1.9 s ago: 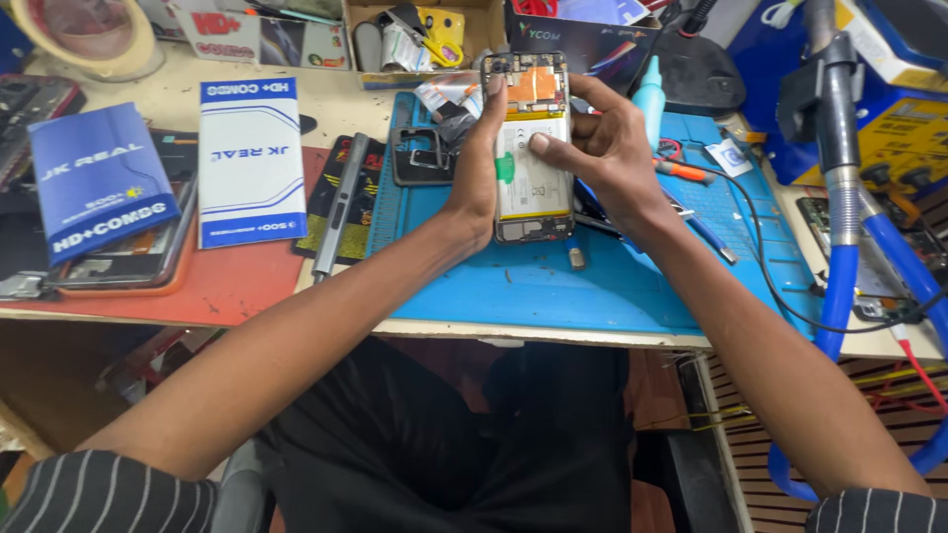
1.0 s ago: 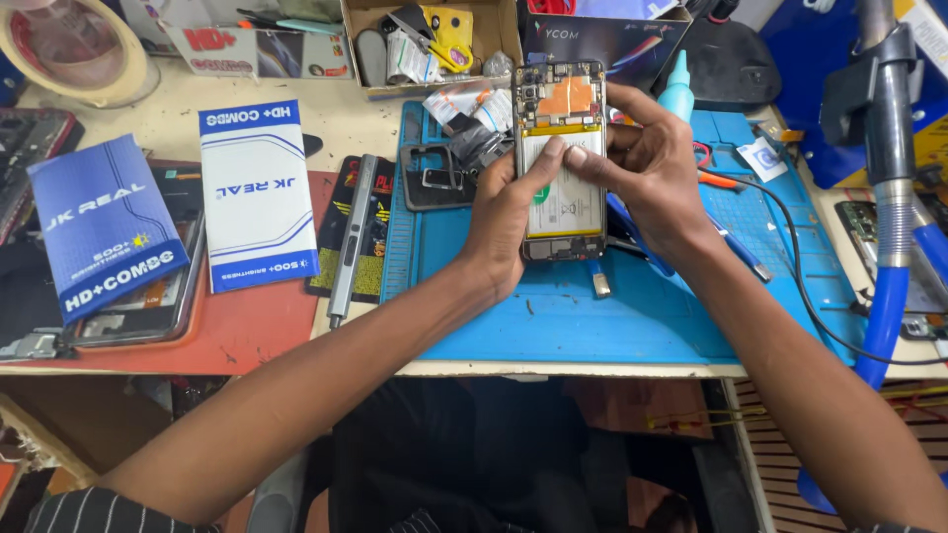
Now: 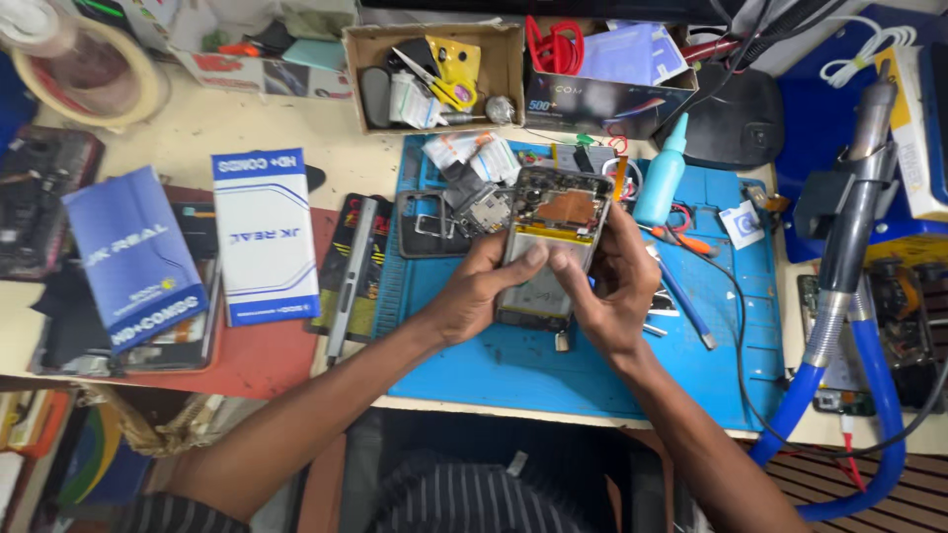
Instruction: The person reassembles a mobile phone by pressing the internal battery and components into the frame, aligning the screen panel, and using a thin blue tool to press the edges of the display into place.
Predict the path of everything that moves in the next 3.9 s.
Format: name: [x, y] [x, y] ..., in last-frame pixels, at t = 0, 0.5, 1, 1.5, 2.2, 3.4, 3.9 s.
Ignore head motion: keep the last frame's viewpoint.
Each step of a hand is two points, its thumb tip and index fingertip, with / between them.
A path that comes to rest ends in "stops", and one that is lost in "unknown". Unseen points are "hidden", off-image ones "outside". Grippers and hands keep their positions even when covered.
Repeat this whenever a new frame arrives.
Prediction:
smartphone with open back: [551, 246] [546, 175] [536, 167] [537, 161] [539, 169] [546, 174] [542, 178]
left hand: [536, 248]/[560, 240] [538, 170]/[559, 166] [531, 153]/[550, 148] [496, 125]/[545, 130] [498, 129]/[543, 131] stops
right hand: [552, 246]/[590, 183] [553, 175]/[571, 123] [546, 159]/[560, 105] [552, 156]/[560, 109] [557, 154]/[558, 112] [556, 170]/[562, 124] [555, 172]/[561, 125]

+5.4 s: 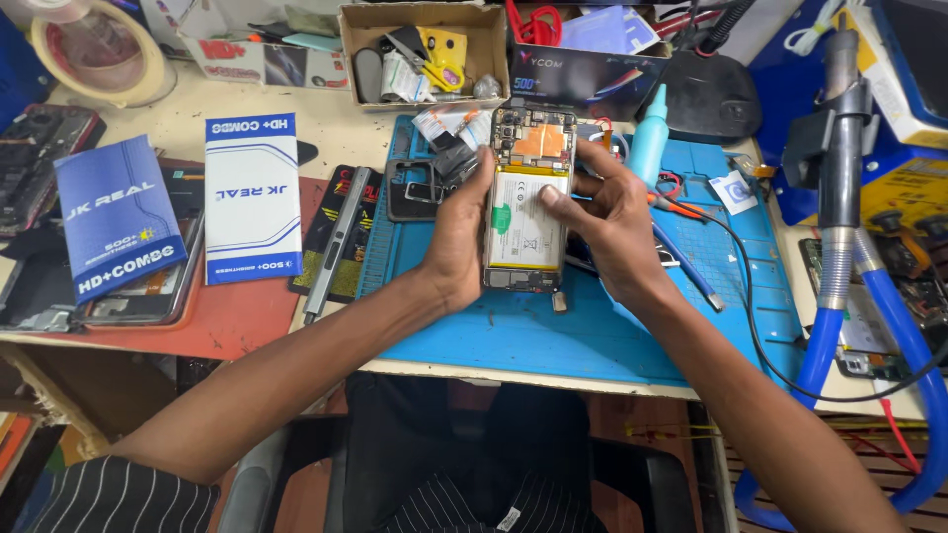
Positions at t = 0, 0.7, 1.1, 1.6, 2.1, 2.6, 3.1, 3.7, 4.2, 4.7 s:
smartphone with open back: [529, 200] [520, 187] [520, 193] [520, 192] [517, 190] [512, 189] [509, 187] [501, 191] [509, 194] [517, 202]
left hand: [479, 156]/[535, 163] [468, 139]/[537, 144] [505, 164]/[504, 129] [495, 149]/[546, 165] [511, 159]/[559, 161] [495, 155]/[551, 163] [488, 151]/[548, 160] [476, 143]/[543, 160] [453, 141]/[555, 166] [459, 146]/[558, 175]
right hand: [539, 198]/[547, 143] [541, 189]/[573, 155] [533, 197]/[563, 157] [553, 191]/[574, 151] [584, 158]/[593, 146] [496, 305]/[507, 254] [489, 293]/[488, 284] [574, 176]/[571, 172] [587, 168]/[566, 148] [581, 166]/[545, 180]

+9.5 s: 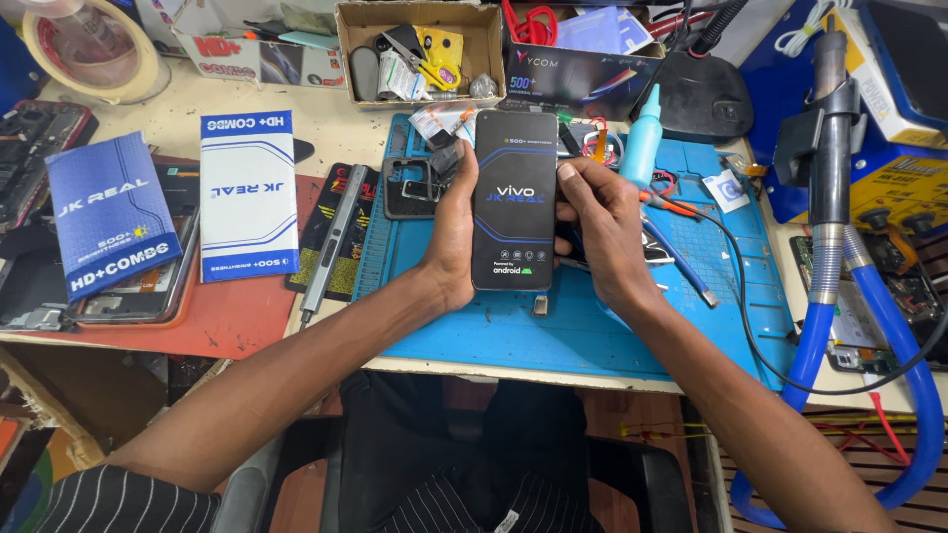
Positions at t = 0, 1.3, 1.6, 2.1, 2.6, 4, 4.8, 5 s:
smartphone with open back: [514, 200] [514, 199] [514, 197] [513, 198] [497, 185] [522, 206] stops
thin blue tool with metal end: [541, 301] [541, 301] [541, 301] [541, 301] [541, 301] [579, 224] hidden hidden
left hand: [460, 144]/[550, 173] [459, 142]/[551, 172] [460, 141]/[550, 171] [458, 141]/[550, 170] [436, 135]/[534, 162] [491, 144]/[563, 170] stops
right hand: [565, 168]/[542, 190] [564, 169]/[543, 187] [562, 168]/[542, 187] [561, 167]/[539, 186] [571, 173]/[577, 152] [590, 162]/[590, 150] [576, 169]/[591, 172] [575, 171]/[594, 175]

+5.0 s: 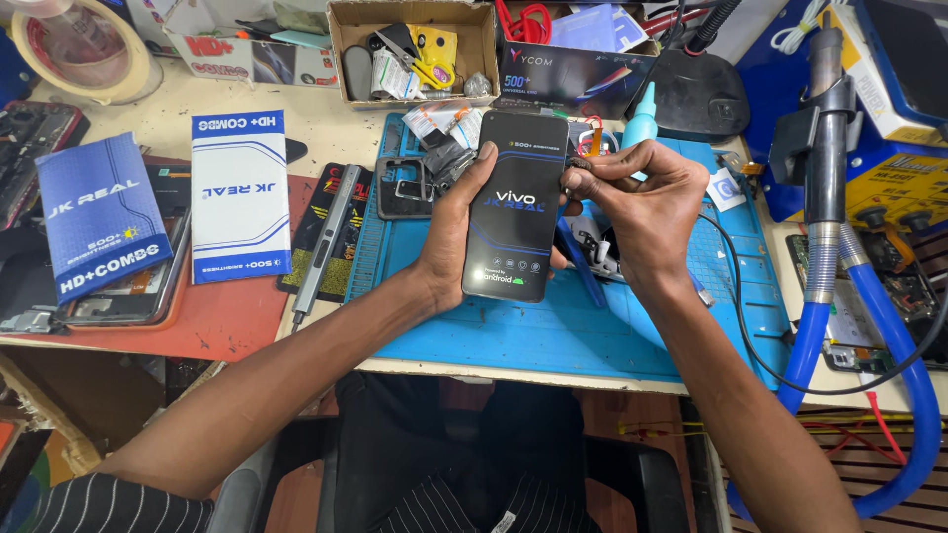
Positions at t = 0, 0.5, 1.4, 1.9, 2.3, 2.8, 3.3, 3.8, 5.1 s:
right hand: [574, 170]/[592, 174] [569, 172]/[577, 160] [569, 172]/[580, 160] [573, 174]/[588, 175] [569, 173]/[599, 172] [572, 172]/[587, 171] [568, 172]/[598, 176] [571, 174]/[584, 171] [565, 176]/[562, 167]

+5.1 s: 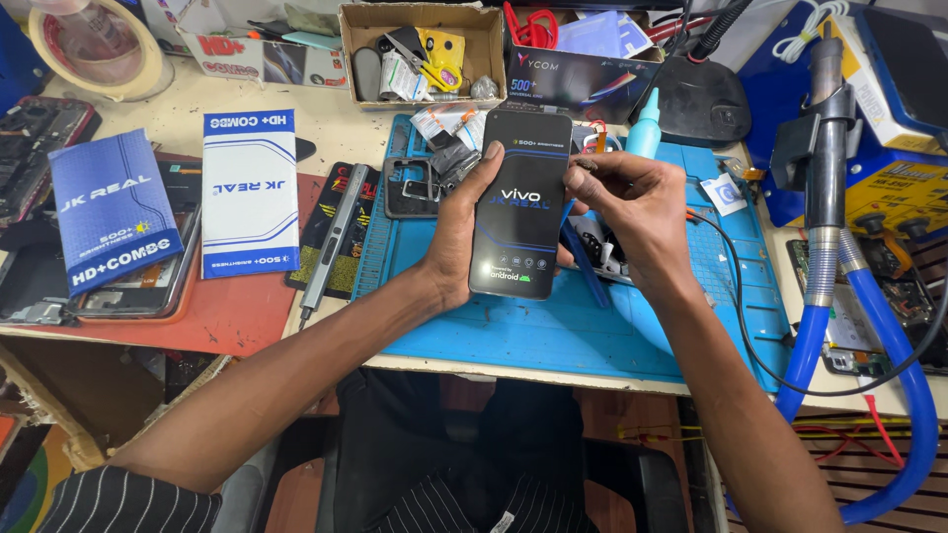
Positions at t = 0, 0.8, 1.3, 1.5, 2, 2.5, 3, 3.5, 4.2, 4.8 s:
right hand: [569, 177]/[565, 168] [577, 176]/[572, 160] [585, 173]/[590, 150] [581, 174]/[590, 144] [585, 169]/[604, 136] [575, 172]/[573, 156] [581, 165]/[574, 166] [596, 165]/[598, 181] [582, 159]/[573, 163] [588, 157]/[575, 163]

